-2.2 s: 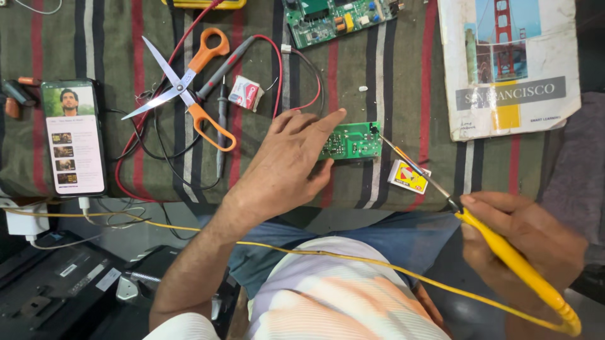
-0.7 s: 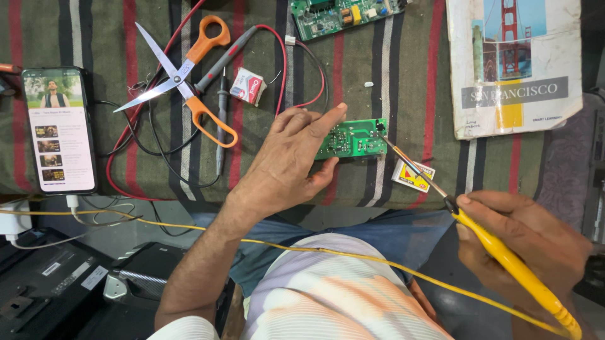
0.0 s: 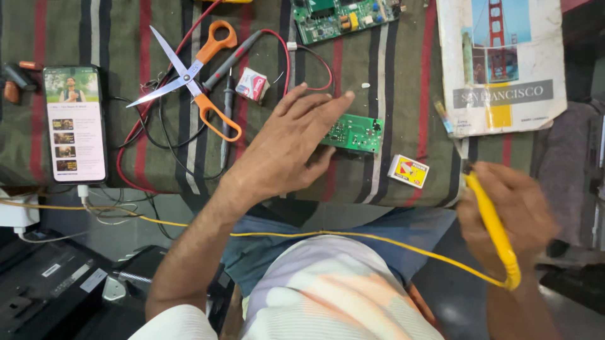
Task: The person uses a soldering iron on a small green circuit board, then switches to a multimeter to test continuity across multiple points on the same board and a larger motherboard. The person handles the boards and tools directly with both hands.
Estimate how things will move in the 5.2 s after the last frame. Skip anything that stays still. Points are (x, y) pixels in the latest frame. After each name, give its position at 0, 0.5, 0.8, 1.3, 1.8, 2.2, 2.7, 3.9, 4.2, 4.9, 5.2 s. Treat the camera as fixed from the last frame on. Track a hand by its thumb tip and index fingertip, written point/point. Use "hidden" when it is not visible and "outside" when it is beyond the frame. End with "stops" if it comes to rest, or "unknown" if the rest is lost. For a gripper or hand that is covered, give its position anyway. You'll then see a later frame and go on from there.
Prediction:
yellow soldering iron: (482, 200) (338, 225) (247, 222) outside outside outside outside outside hidden hidden hidden
small green circuit board: (350, 133) (323, 126) stops
red-tipped multimeter probe: (231, 61) (231, 61) (231, 61) (231, 61) (231, 61) (231, 61) hidden (231, 75) (228, 73) (328, 2) (386, 54)
black-tipped multimeter probe: (227, 118) (227, 118) (227, 118) (227, 118) (227, 118) (227, 118) (227, 118) (227, 118) (224, 130) (185, 148) (170, 174)
left hand: (330, 150)/(348, 94) (293, 280)/(293, 267) (197, 236)/(171, 230) outside outside outside outside (226, 152)/(209, 145) (217, 150)/(211, 138) (192, 167)/(193, 137) (178, 174)/(176, 161)
right hand: (492, 187)/(511, 170) (309, 267)/(326, 237) (249, 249)/(249, 226) (130, 217)/(116, 202) outside outside (91, 104)/(87, 90) (216, 80)/(204, 76) (230, 83)/(228, 74) (325, 8)/(336, 16) (368, 72)/(371, 59)

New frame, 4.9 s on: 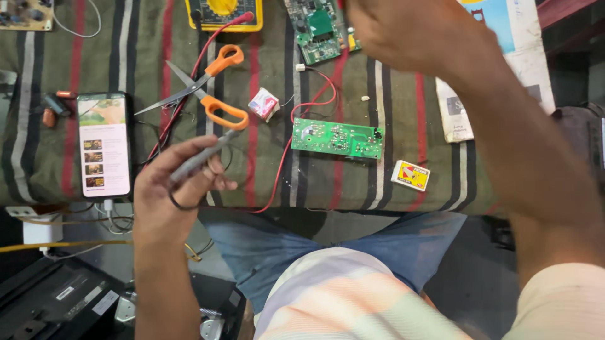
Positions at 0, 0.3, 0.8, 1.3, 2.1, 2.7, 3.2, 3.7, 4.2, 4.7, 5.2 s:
small green circuit board: (337, 139) (337, 139) (333, 144) (334, 142) (338, 124) stops
red-tipped multimeter probe: (344, 11) (405, 61) (395, 111) (386, 108) (401, 74) (417, 128) (409, 128) (407, 128) (406, 128) stops
black-tipped multimeter probe: (200, 159) (186, 183) (181, 166) (272, 95) (294, 48) (317, 52) stops
tiny black electronic component: (377, 134) (377, 134) (377, 134) (362, 110) (349, 72) stops
left hand: (214, 173)/(215, 142) (199, 182)/(197, 169) (182, 169)/(174, 154) (298, 91)/(299, 62) (322, 52)/(319, 44) (338, 54)/(340, 39) (338, 55)/(340, 41) stops
right hand: (356, 5)/(367, 13) (403, 68)/(410, 52) (378, 137)/(384, 121) (368, 120)/(372, 111) (375, 51)/(369, 34) (387, 76)/(388, 65) (377, 74)/(376, 63) (374, 73)/(373, 64) stops

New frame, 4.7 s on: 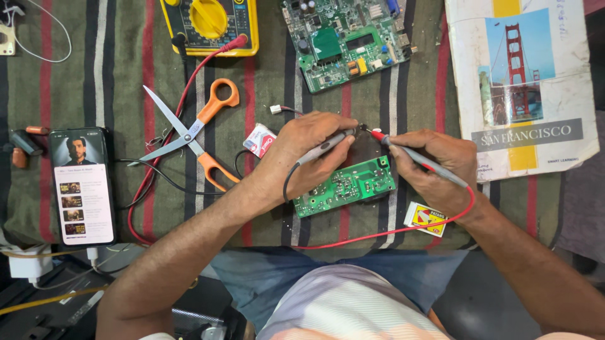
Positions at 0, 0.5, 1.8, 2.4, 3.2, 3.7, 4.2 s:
red-tipped multimeter probe: (421, 161) (419, 159) (388, 142) (404, 199) (445, 259) (424, 261) (418, 262)
black-tipped multimeter probe: (324, 147) (325, 149) (266, 213) (302, 255) (322, 257) (326, 258) (328, 259)
tiny black electronic component: (363, 127) (363, 127) (360, 139) (368, 193) (370, 199) stops
left hand: (351, 143)/(353, 125) (352, 144)/(352, 127) (303, 198)/(302, 172) (332, 241)/(333, 219) (347, 238)/(353, 222) stops
right hand: (394, 148)/(393, 138) (393, 148)/(392, 137) (363, 155)/(364, 138) (379, 209)/(376, 195) (412, 232)/(416, 219) (393, 229)/(398, 221) (388, 227)/(394, 221)

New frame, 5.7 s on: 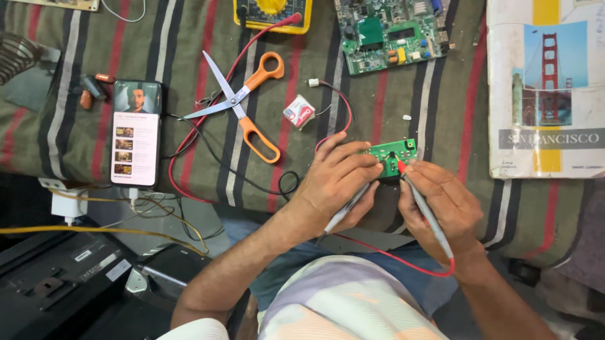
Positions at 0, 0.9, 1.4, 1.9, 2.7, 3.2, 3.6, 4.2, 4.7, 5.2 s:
red-tipped multimeter probe: (425, 208) (422, 216) stops
black-tipped multimeter probe: (348, 206) (348, 179) (352, 181) (362, 169) (370, 167) (378, 163) (384, 163) (384, 160) stops
left hand: (372, 190)/(381, 171) (377, 175)/(386, 155) (380, 178)/(390, 159) (389, 172)/(407, 152) (393, 172)/(401, 158) (398, 171)/(407, 156) (398, 174)/(401, 160) (398, 174)/(398, 156) (400, 175)/(403, 158) (402, 173)/(403, 157)

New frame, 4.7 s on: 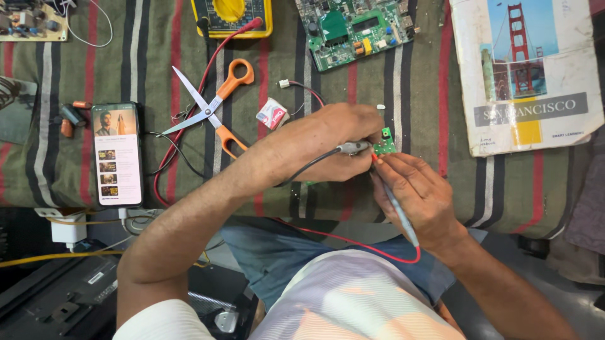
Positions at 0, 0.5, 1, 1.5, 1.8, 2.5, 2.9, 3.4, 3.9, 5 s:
small green circuit board: (384, 143) (384, 143) (384, 143) (384, 143) (384, 143) (384, 143) (339, 162) (342, 163) (341, 162) (334, 162)
red-tipped multimeter probe: (395, 200) (395, 199) (394, 199) (408, 191) (411, 188) (434, 168) (398, 155) (402, 152) (441, 149) (387, 205)
black-tipped multimeter probe: (353, 147) (354, 144) (352, 145) (320, 141) (316, 147) (252, 180) (268, 193) (269, 193) (273, 194) (295, 188)
tiny black electronic component: (367, 143) (367, 143) (367, 143) (367, 143) (367, 143) (367, 143) (366, 142) (365, 141) (406, 128) hidden
left hand: (369, 160)/(370, 143) (370, 157)/(369, 141) (369, 157)/(367, 141) (349, 146)/(354, 131) (343, 153)/(350, 140) (279, 158)/(274, 136) (293, 176)/(289, 160) (294, 175)/(293, 159) (298, 178)/(295, 160) (327, 171)/(317, 151)
right hand: (376, 173)/(378, 160) (378, 173)/(380, 160) (375, 172)/(376, 159) (384, 167)/(387, 155) (383, 164)/(387, 152) (404, 152)/(409, 136) (370, 153)/(367, 138) (370, 146)/(368, 136) (415, 134)/(421, 124) (360, 182)/(367, 170)

